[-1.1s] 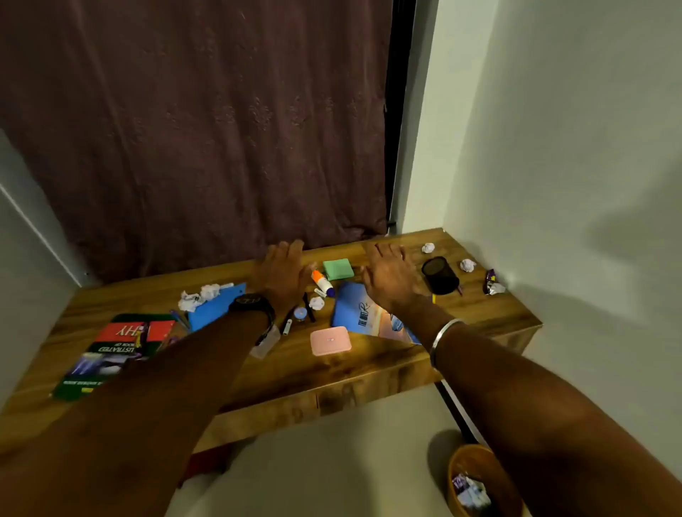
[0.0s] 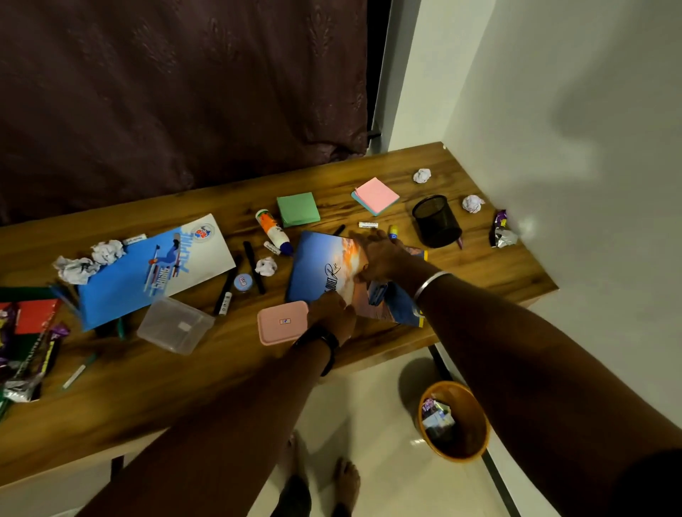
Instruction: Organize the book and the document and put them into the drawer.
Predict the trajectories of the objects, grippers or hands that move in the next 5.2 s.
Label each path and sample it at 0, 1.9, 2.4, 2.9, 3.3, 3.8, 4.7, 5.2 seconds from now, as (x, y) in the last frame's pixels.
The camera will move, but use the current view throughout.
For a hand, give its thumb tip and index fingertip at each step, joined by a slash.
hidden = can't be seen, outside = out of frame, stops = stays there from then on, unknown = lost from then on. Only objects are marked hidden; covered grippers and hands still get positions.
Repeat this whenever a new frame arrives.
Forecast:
blue notebook with sunset car cover: (352, 277) hidden hidden (147, 271) (118, 298) (51, 336) outside outside
blue and white notebook: (158, 270) (158, 270) (128, 286) (96, 305) (239, 307) (200, 353) (51, 447) (40, 436)
small purple candy wrapper: (6, 323) (6, 323) (6, 323) (6, 323) (6, 323) hidden hidden (66, 306)

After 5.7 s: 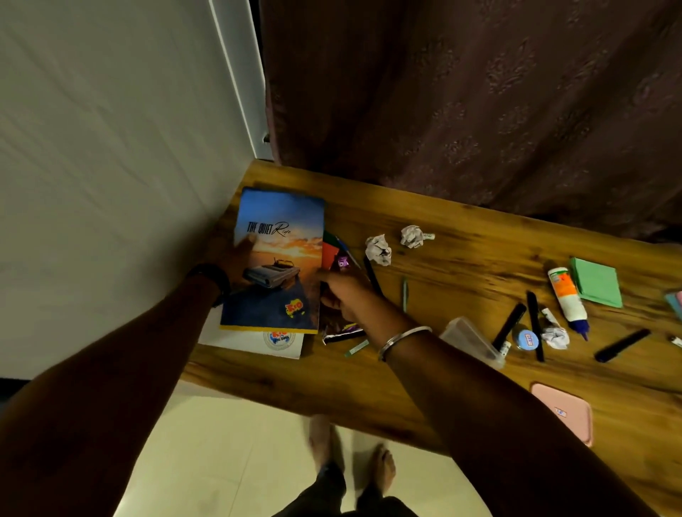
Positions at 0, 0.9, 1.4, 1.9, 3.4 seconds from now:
blue notebook with sunset car cover: (275, 261) (244, 235) (254, 247) (264, 247) outside
blue and white notebook: (254, 340) (264, 330) (231, 190) (246, 180) hidden
green and red book: (330, 256) (311, 209) hidden hidden hidden
left hand: (258, 235)/(248, 222) (200, 231)/(205, 253) (227, 267)/(207, 252) (240, 273)/(237, 263) outside
right hand: (315, 277)/(317, 277) (289, 246)/(294, 220) (296, 255)/(299, 232) (302, 264)/(303, 251) outside

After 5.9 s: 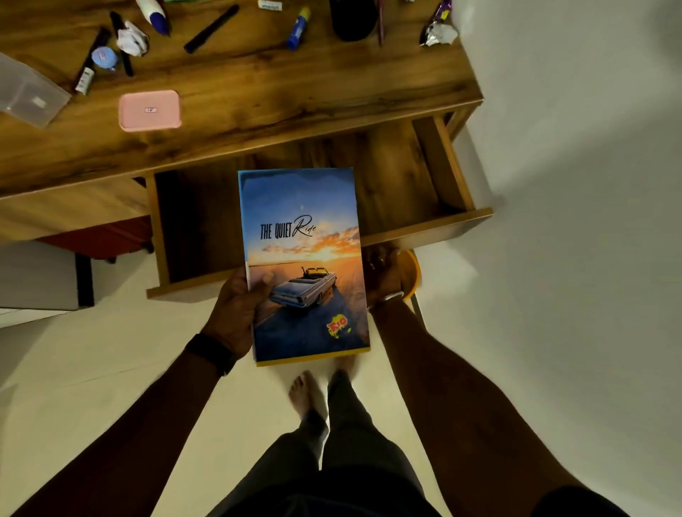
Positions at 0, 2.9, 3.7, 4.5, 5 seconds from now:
blue notebook with sunset car cover: (304, 264) (381, 180) (392, 162) (392, 162) hidden
wooden drawer: (314, 213) (298, 217) (313, 216) (305, 177) (301, 158)
left hand: (277, 271)/(277, 268) (381, 213)/(365, 203) (263, 294)/(272, 292) (250, 209)/(250, 204) (238, 169)/(238, 163)
right hand: (396, 248)/(374, 249) (397, 206)/(402, 195) (355, 271)/(351, 273) (347, 183)/(336, 188) (336, 142)/(326, 146)

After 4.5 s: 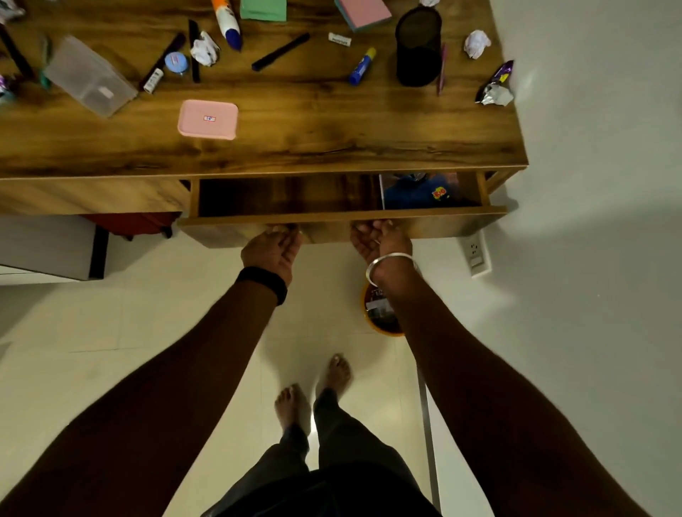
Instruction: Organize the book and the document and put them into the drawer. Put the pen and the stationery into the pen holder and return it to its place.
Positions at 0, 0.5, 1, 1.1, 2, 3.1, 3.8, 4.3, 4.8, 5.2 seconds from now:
wooden drawer: (341, 208) (340, 188) (329, 188) (329, 188) (329, 188) hidden hidden hidden hidden hidden
black mesh pen holder: (419, 47) (419, 47) (419, 47) (419, 47) (419, 47) (418, 45) (344, 18) (323, 43) (324, 41) (322, 47)
blue glue stick with yellow cap: (362, 66) (362, 66) (362, 66) (362, 66) (362, 66) (362, 66) (362, 66) (362, 66) (369, 53) outside
left hand: (284, 232)/(285, 227) (280, 190)/(280, 184) (290, 167)/(295, 165) (279, 151)/(290, 146) (246, 4)/outside (417, 20)/(410, 30) (332, 29)/outside (318, 52)/(307, 2) (336, 54)/(331, 4) (332, 63)/(327, 10)
right hand: (381, 223)/(371, 226) (378, 181)/(367, 183) (361, 167)/(356, 166) (355, 142)/(351, 142) outside (419, 19)/(436, 39) (333, 30)/(364, 9) (343, 44)/(362, 7) (359, 60)/(377, 47) (335, 7)/outside

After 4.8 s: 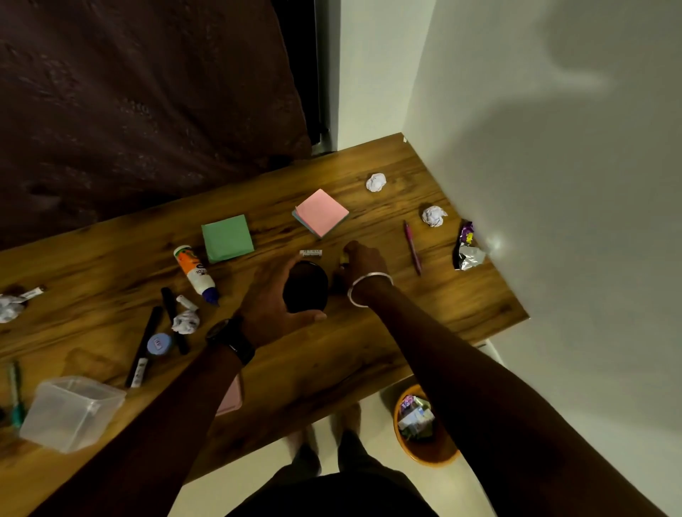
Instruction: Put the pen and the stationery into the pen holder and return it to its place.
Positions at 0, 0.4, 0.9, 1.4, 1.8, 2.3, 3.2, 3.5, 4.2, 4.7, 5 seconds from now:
blue glue stick with yellow cap: (343, 262) (310, 266) (307, 299) stops
pink pen: (412, 247) (412, 247) (407, 228) (368, 238) (318, 244) (311, 246) (305, 264) (302, 268) (294, 278) stops
black pen: (262, 283) (262, 283) (262, 283) (262, 283) (262, 283) (263, 270) (276, 270) (283, 269) (299, 267) stops
black marker pen: (145, 343) (145, 343) (145, 343) (145, 343) (145, 343) (145, 343) (145, 343) (145, 343) (152, 322) (122, 328) (33, 305)
black marker pen: (175, 320) (175, 320) (175, 320) (175, 320) (175, 320) (175, 320) (175, 320) (175, 320) (175, 320) (158, 310) (93, 282)
left hand: (325, 310)/(301, 253) (319, 307)/(298, 255) (321, 307)/(299, 253) (321, 309)/(295, 256) (286, 288)/(272, 260) (247, 291)/(246, 276) (289, 273)/(283, 266) (249, 279)/(242, 274) (153, 313)/(141, 337) (131, 303)/(116, 330) (37, 306)/(42, 305)
right hand: (335, 271)/(347, 250) (312, 273)/(314, 248) (392, 254)/(402, 235) (365, 257)/(368, 235) (316, 252)/(311, 241) (312, 248)/(308, 241) (304, 260)/(304, 250) (287, 250)/(283, 233) (169, 304)/(164, 297) (153, 287)/(150, 273) (86, 289)/(91, 279)

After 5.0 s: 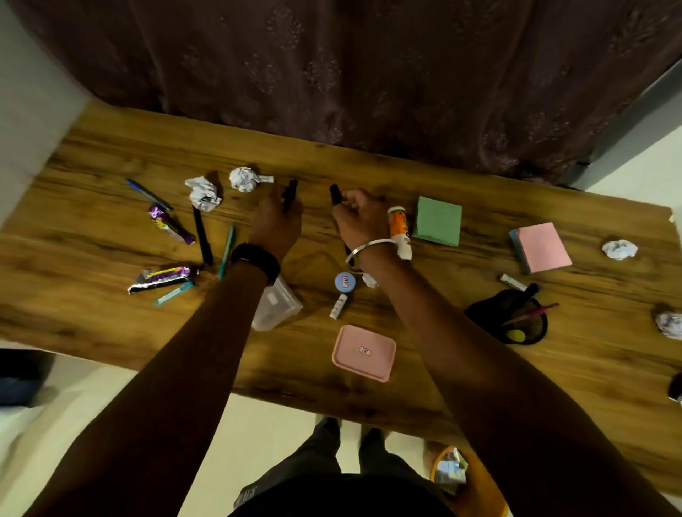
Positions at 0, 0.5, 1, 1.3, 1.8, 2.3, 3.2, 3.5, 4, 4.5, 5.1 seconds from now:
black marker pen: (289, 196) (226, 236) (180, 232) (154, 237) (179, 283) (190, 300) (117, 240) (156, 251) (107, 238) (238, 227) (484, 256)
black marker pen: (338, 203) (256, 220) (225, 212) (202, 218) (204, 211) (148, 187) (137, 172) (128, 157) (181, 178) (307, 221) (555, 266)
slim black pen: (202, 236) (202, 236) (202, 236) (205, 241) (199, 201) (150, 175) (138, 159) (133, 144) (185, 165) (317, 216) (569, 263)
green pen: (226, 252) hidden hidden hidden hidden hidden hidden hidden (117, 216) (246, 226) (490, 252)
teal and white pen: (174, 293) (174, 293) (174, 293) (174, 293) (174, 293) (174, 293) (174, 293) (169, 260) (136, 207) (281, 222) (492, 243)
blue pen: (149, 195) (149, 195) (149, 195) (149, 195) (149, 195) (145, 191) (144, 176) (145, 161) (190, 161) (311, 211) (542, 243)
left hand: (294, 199)/(293, 200) (223, 251)/(218, 252) (192, 235)/(184, 244) (169, 240)/(161, 253) (172, 291)/(185, 269) (180, 311)/(185, 282) (132, 246)/(126, 250) (160, 259)/(160, 241) (139, 217)/(145, 218) (264, 196)/(271, 219) (509, 210)/(541, 235)
right hand: (336, 208)/(338, 200) (261, 232)/(257, 226) (223, 228)/(234, 217) (191, 233)/(219, 210) (190, 233)/(205, 233) (141, 194)/(154, 198) (129, 187)/(147, 170) (118, 171)/(132, 168) (153, 165)/(159, 186) (285, 211)/(277, 197) (554, 237)/(543, 236)

